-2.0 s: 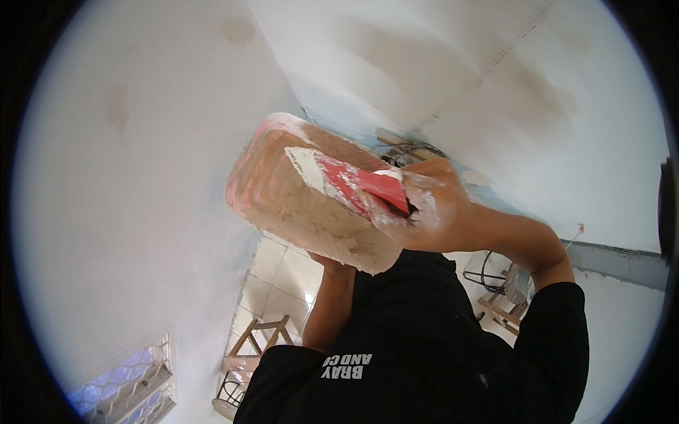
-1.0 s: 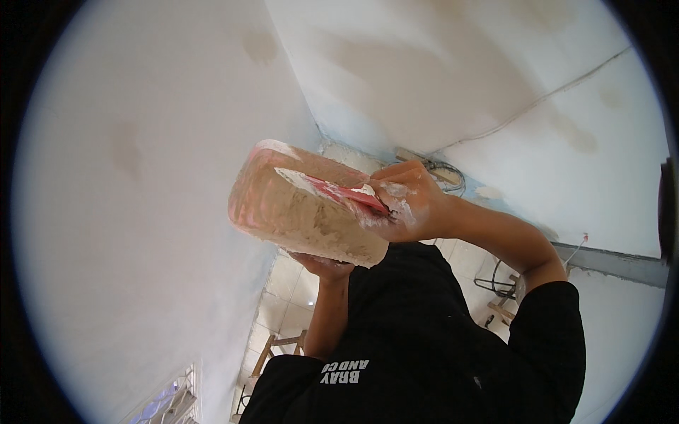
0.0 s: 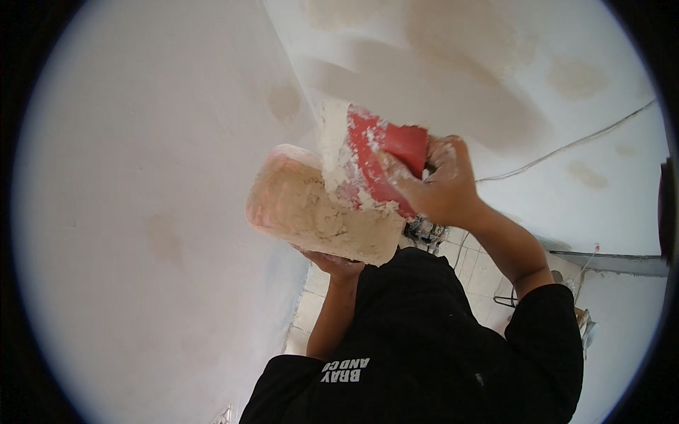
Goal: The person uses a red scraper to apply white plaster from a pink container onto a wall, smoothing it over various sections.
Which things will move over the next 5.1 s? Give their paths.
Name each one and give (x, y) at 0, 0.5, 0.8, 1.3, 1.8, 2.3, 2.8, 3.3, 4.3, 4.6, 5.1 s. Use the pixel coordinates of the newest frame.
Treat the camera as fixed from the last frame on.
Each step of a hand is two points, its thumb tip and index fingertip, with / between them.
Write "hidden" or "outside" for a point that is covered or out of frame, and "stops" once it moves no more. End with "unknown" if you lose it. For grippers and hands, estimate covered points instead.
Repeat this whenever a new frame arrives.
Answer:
pink plaster container: (321, 208) (324, 207) (325, 207) (326, 212) (332, 212) (332, 216) (326, 212) (328, 209) (340, 211) (333, 205) hidden
red plaster scraper: (368, 157) (344, 191) (358, 191) (334, 202) (339, 196) (364, 175) (371, 191) (358, 200) (361, 196) (366, 200) (357, 165)
right hand: (380, 167)/(383, 166) (354, 209)/(355, 199) (372, 207)/(372, 190) (355, 219)/(358, 200) (362, 218)/(355, 200) (382, 200)/(397, 186) (379, 215)/(392, 210) (365, 223)/(371, 210) (392, 217)/(386, 200) (379, 225)/(380, 211) (380, 193)/(380, 179)

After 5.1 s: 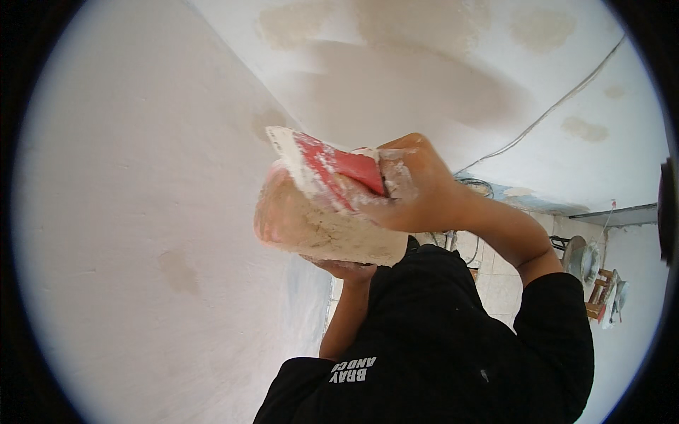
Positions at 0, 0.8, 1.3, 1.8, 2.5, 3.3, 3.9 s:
red plaster scraper: (327, 170) (350, 212) (344, 215) (329, 211) (350, 224) (347, 235) (329, 244)
right hand: (354, 192)/(352, 178) (357, 234)/(359, 221) (353, 225)/(354, 215) (330, 225)/(327, 210) (358, 235)/(360, 224) (373, 252)/(376, 237) (345, 255)/(360, 249)

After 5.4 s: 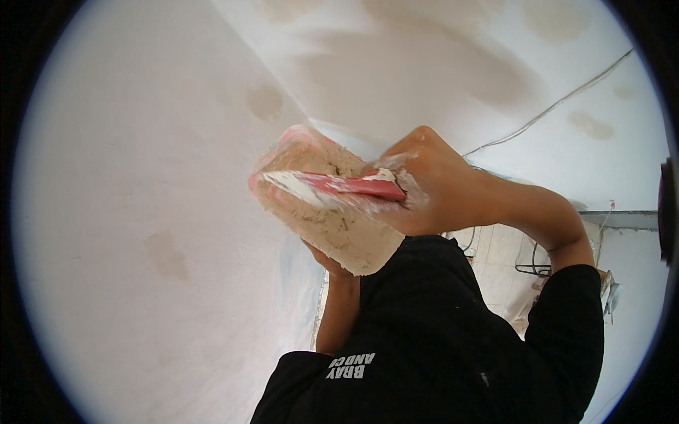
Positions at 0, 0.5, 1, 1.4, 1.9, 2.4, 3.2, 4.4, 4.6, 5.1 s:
pink plaster container: (328, 201) (331, 200) (325, 201) (336, 204) (349, 202) (344, 204) (336, 206) (341, 190) (351, 187) (338, 191)
red plaster scraper: (334, 188) (345, 168) (338, 180) (321, 187) (364, 152) (328, 192) (343, 177) (369, 159) (383, 146) (416, 118)
left hand: (301, 231)/(310, 199) (363, 243)/(300, 230) (376, 236)/(308, 240) (322, 240)/(306, 199) (310, 227)/(319, 185) unknown
right hand: (376, 204)/(364, 187) (357, 188)/(373, 184) (343, 183)/(352, 184) (336, 203)/(336, 195) (373, 133)/(369, 134) (345, 212)/(352, 198) (352, 181)/(355, 179) (372, 150)/(370, 159) (396, 133)/(390, 134) (432, 120)/(421, 107)

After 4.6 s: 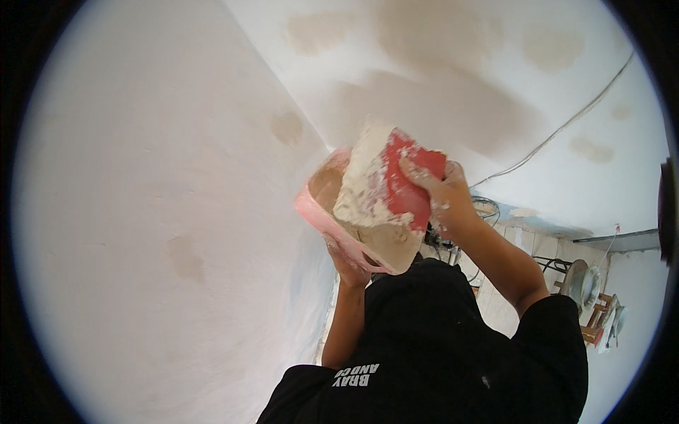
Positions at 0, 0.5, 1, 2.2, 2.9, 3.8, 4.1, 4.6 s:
pink plaster container: (358, 215) (346, 218) (332, 261) (351, 262) stops
red plaster scraper: (388, 177) (421, 151) (409, 140) (305, 129) (307, 46) (243, 105) (268, 147) (250, 70)
left hand: (326, 243)/(336, 203) (315, 243)/(323, 209) (308, 289)/(326, 256) (334, 284)/(341, 259) (334, 283)/(343, 259) stops
right hand: (401, 165)/(395, 166) (436, 153)/(426, 140) (420, 150)/(413, 132) (332, 125)/(320, 114) (312, 48)/(305, 33) (282, 99)/(258, 91) (299, 144)/(280, 136) (286, 82)/(267, 62)

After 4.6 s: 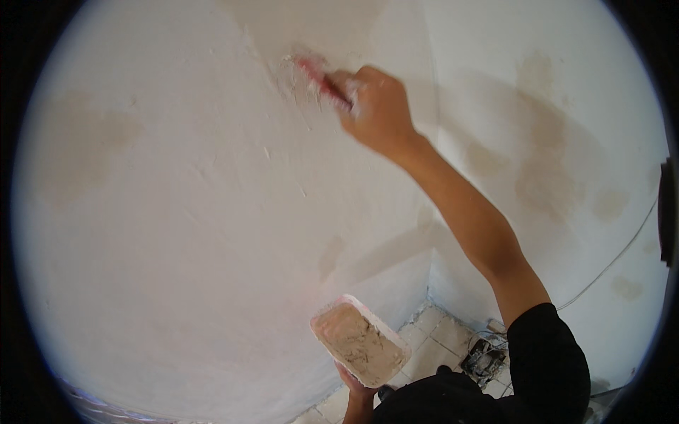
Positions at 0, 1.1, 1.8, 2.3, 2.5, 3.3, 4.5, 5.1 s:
red plaster scraper: (321, 81) (350, 63) (360, 10) (321, 140) (335, 42) (316, 61) (307, 125) (377, 282)
right hand: (345, 100)/(335, 79) (350, 62)/(352, 72) (362, 11)/(363, 1) (344, 142)/(332, 133) (345, 65)/(342, 55) (326, 50)/(330, 62) (335, 146)/(318, 127) (391, 268)/(383, 267)

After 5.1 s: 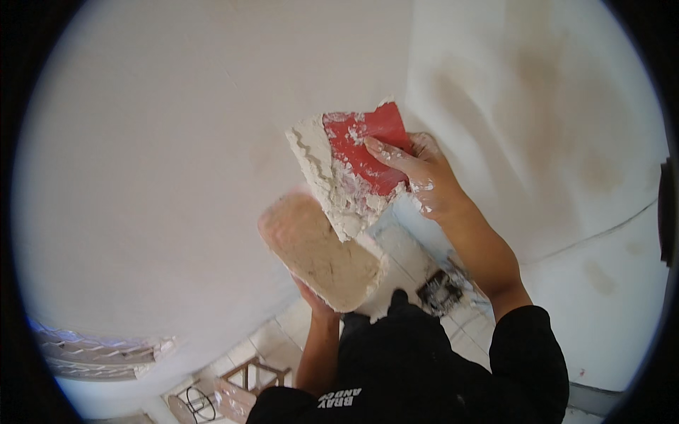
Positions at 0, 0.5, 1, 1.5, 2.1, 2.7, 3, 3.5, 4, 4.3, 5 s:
pink plaster container: (320, 252) (319, 270) (308, 262) (343, 282) (377, 294) (431, 311) (463, 317) (506, 321) (533, 347) (544, 353) (534, 355)
red plaster scraper: (349, 164) (321, 258) (419, 299) (410, 342) (423, 370) (442, 337) (509, 391) outside (529, 411) (523, 406) (527, 411)
left hand: (292, 267)/(311, 240) (285, 279)/(310, 257) (284, 259)/(319, 254) (317, 279)/(347, 279) (366, 287)/(396, 306) (410, 274)/(448, 291) (443, 279)/(474, 300) (493, 310)/(507, 324) (530, 338)/(534, 351) (544, 352)/(545, 362) (535, 354)/(535, 362)
right hand: (372, 143)/(358, 146) (329, 272)/(330, 261) (426, 320)/(435, 300) (425, 373)/(435, 353) (427, 396)/(430, 379) (419, 349)/(437, 351) (503, 414)/(516, 402) outside (529, 417)/(525, 415) (523, 411)/(519, 411) outside

